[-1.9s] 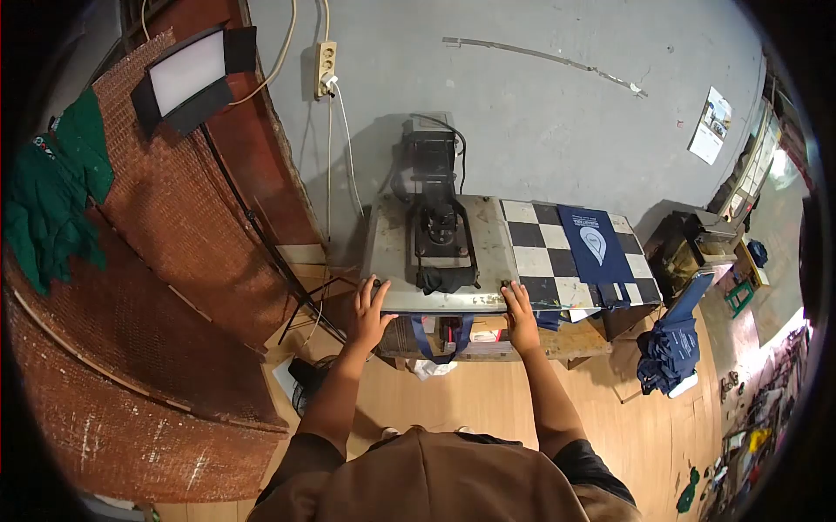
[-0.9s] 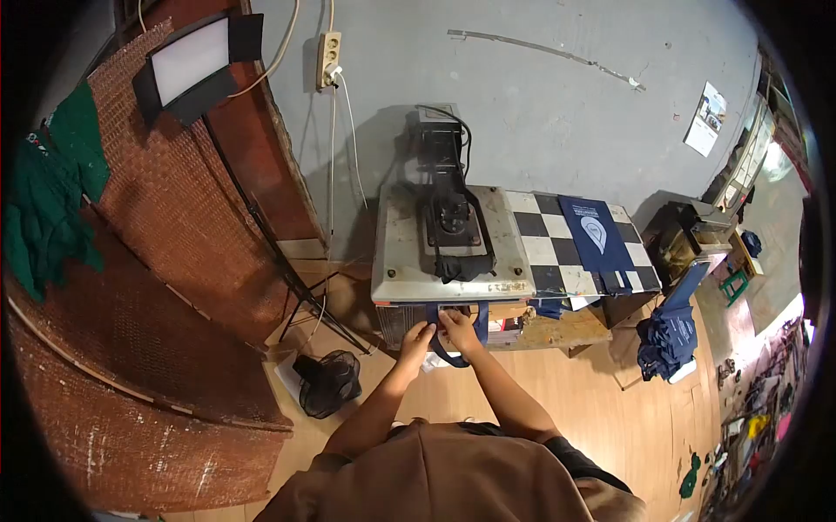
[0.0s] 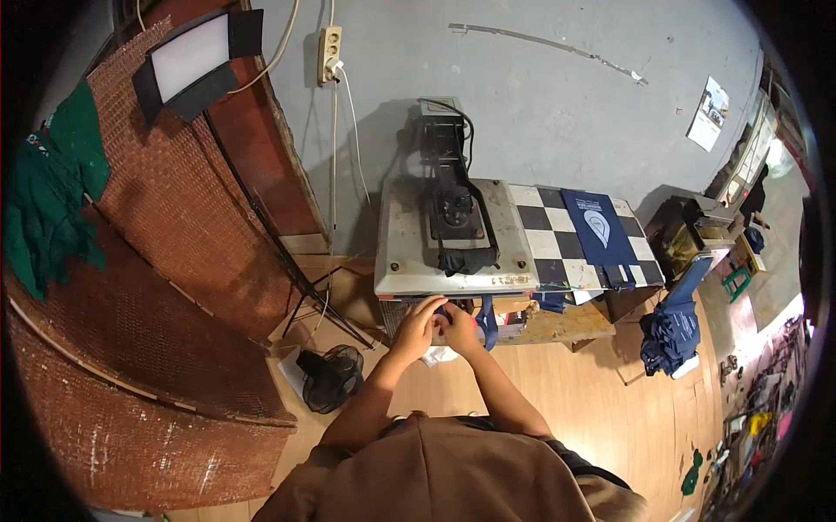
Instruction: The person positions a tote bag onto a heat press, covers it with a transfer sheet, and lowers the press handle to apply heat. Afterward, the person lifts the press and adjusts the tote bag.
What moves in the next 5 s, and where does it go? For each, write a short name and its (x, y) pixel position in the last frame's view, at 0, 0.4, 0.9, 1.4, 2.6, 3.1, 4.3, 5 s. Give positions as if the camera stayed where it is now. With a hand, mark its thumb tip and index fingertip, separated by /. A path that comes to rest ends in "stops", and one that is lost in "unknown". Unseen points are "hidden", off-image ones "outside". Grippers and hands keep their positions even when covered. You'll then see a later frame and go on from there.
navy tote bag with straps: (444, 315) (447, 315) (444, 315) (442, 315) (452, 328) (471, 336) (491, 314) (488, 309)
left hand: (430, 318)/(443, 301) (435, 314)/(444, 301) (440, 319)/(439, 308) (420, 314)/(424, 304) (448, 334)/(444, 328) (462, 351)/(457, 346) (489, 322)/(480, 314) (486, 317)/(480, 306)
right hand: (436, 319)/(438, 310) (443, 321)/(441, 310) (451, 321)/(453, 318) (460, 325)/(460, 319) (463, 333)/(463, 324) (487, 334)/(481, 324) (489, 315)/(489, 314) (499, 310)/(496, 303)

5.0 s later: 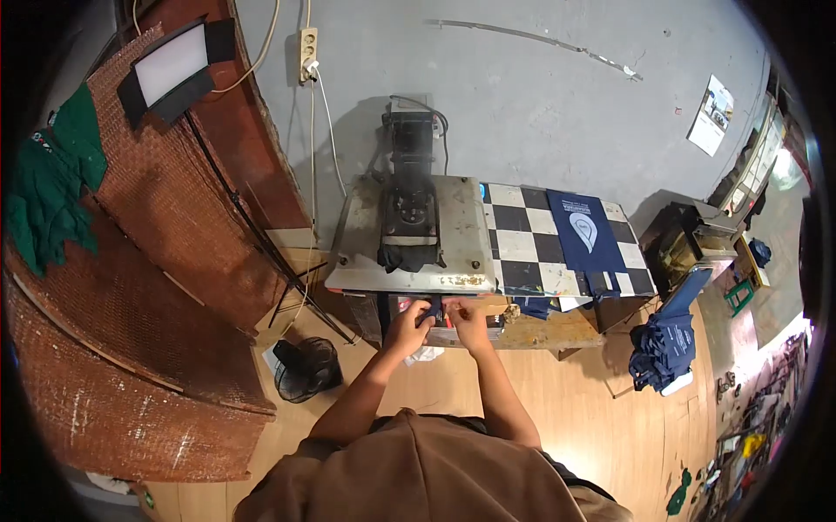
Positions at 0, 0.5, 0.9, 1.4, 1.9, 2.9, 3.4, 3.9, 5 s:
navy tote bag with straps: (432, 309) (421, 317) (417, 320) (418, 324) (422, 334) (398, 341) (406, 352) (410, 353) (406, 347)
left hand: (431, 317)/(427, 305) (415, 324)/(411, 315) (407, 325)/(406, 318) (406, 332)/(405, 324) (413, 338)/(409, 336) (386, 328)/(380, 322) (385, 316)/(388, 320) (378, 328)/(383, 334) (385, 343)/(384, 336)
right hand: (447, 312)/(444, 304) (437, 313)/(435, 304) (432, 322)/(430, 312) (438, 323)/(440, 314) (421, 342)/(423, 332) (419, 353)/(417, 341) (434, 308)/(428, 309) (440, 323)/(436, 327) (430, 342)/(434, 335)

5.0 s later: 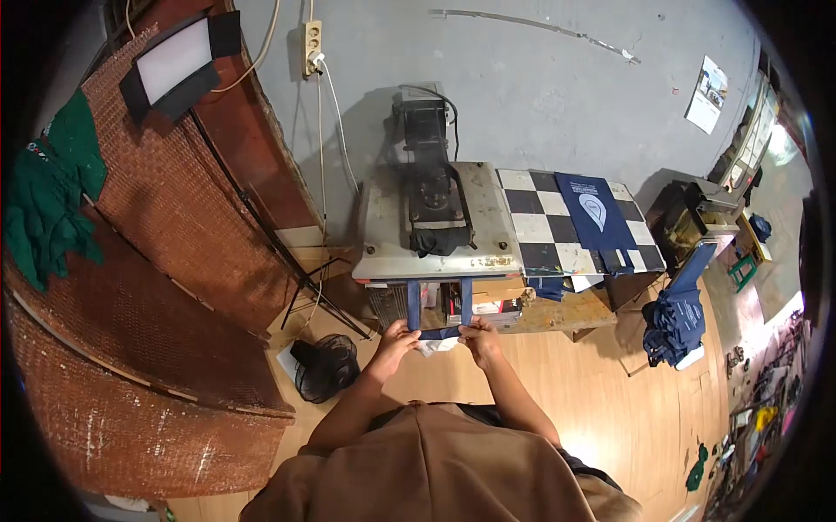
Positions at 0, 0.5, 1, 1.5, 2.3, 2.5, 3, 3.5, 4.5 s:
navy tote bag with straps: (439, 333) (445, 332) (435, 337) (415, 307) (415, 294) (433, 291) (420, 296) (421, 299) (428, 299)
left hand: (418, 331)/(415, 324) (411, 286)/(420, 288) (419, 300)/(426, 303) (417, 320)/(424, 323) (401, 293)/(412, 279) (413, 297)/(425, 282) (407, 291)/(406, 286) (412, 295)/(409, 289) (415, 292)/(414, 291)
right hand: (462, 326)/(465, 319) (461, 329)/(468, 330) (453, 313)/(457, 303) (414, 284)/(410, 293) (413, 301)/(416, 299) (420, 306)/(418, 300) (433, 303)/(434, 301) (426, 306)/(430, 304) (444, 301)/(442, 295)

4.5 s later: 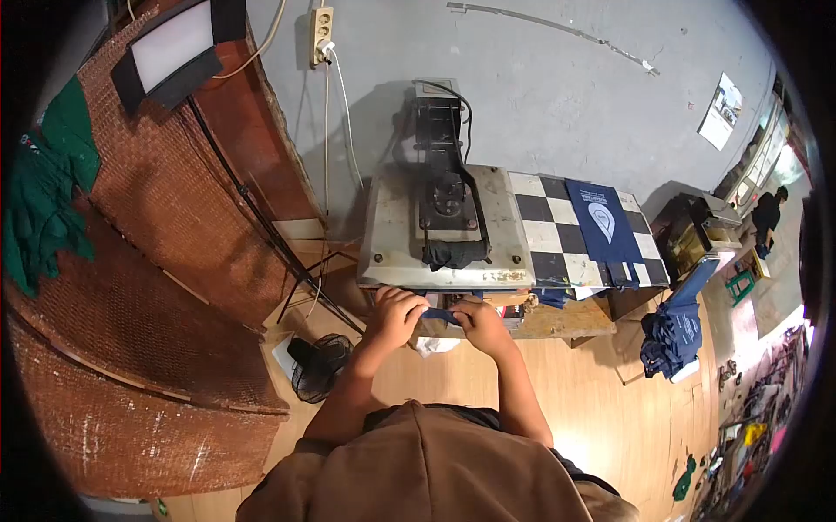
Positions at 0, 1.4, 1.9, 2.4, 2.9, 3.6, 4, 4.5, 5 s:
navy tote bag with straps: (439, 315) (447, 327) (456, 330) (470, 334) (468, 337) (475, 325) (473, 324) (466, 334) (465, 333)
left hand: (427, 308)/(425, 306) (438, 334)/(432, 328) (459, 335)/(455, 326) (468, 358)/(464, 353) (460, 359)/(456, 351) (476, 310)/(473, 300) (475, 323)/(474, 312) (464, 344)/(463, 331) (458, 337)/(452, 338)
right hand: (455, 317)/(453, 311) (465, 327)/(464, 316) (469, 332)/(468, 321) (487, 315)/(487, 300) (478, 309)/(478, 309) (477, 332)/(474, 329) (493, 323)/(490, 316) (484, 327)/(480, 318) (478, 336)/(476, 328)

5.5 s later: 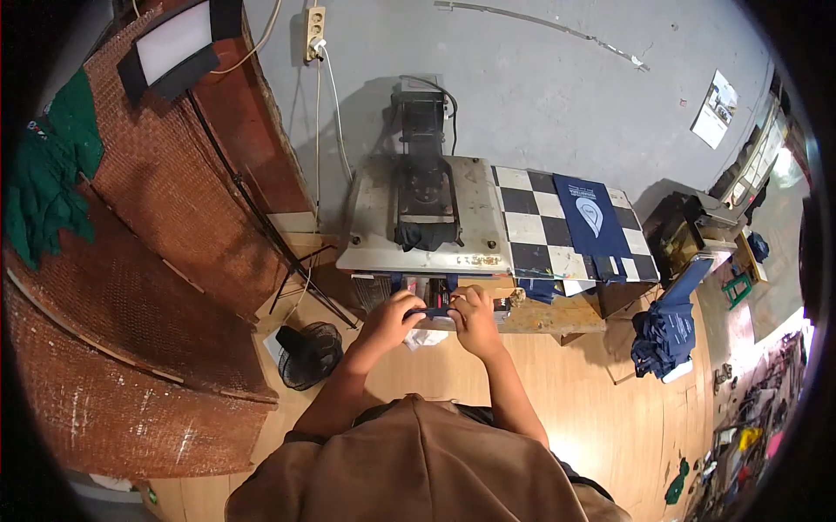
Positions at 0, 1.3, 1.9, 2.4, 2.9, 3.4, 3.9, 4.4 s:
navy tote bag with straps: (435, 313) (417, 320) (421, 328) (422, 332) stops
left hand: (424, 315)/(421, 307) (407, 322)/(401, 317) (392, 289)/(397, 290) (390, 312)/(395, 319) (394, 319)/(396, 321) (401, 325)/(398, 324) (401, 311)/(403, 303) (396, 285)/(408, 292)
right hand: (451, 315)/(452, 309) (434, 321)/(431, 316) (453, 289)/(451, 289) (456, 309)/(452, 313) (453, 316)/(457, 320) (445, 324)/(451, 322) (445, 327)/(448, 324) (455, 320)/(448, 323)

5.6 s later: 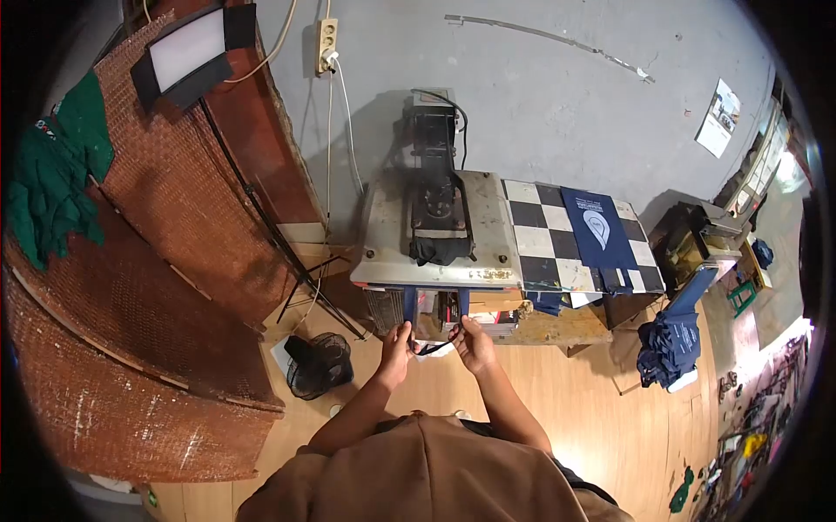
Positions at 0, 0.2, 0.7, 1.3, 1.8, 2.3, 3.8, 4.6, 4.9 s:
navy tote bag with straps: (434, 348) (434, 346) (437, 341) (446, 329) stops
black heat press handle: (440, 249) (440, 249) (440, 249) (440, 249) (445, 232) (450, 242) (464, 3) outside outside
left hand: (407, 323)/(410, 331) (406, 324)/(408, 331) (411, 333)/(404, 335) (435, 296)/(424, 275) (443, 250)/(439, 245) (443, 250)/(439, 251) (450, 16)/outside outside outside
right hand: (466, 316)/(465, 321) (466, 319)/(465, 323) (461, 328)/(466, 329) (478, 304)/(482, 284) (453, 252)/(453, 235) (449, 251)/(454, 245) (476, 19)/(472, 1) outside (477, 5)/outside

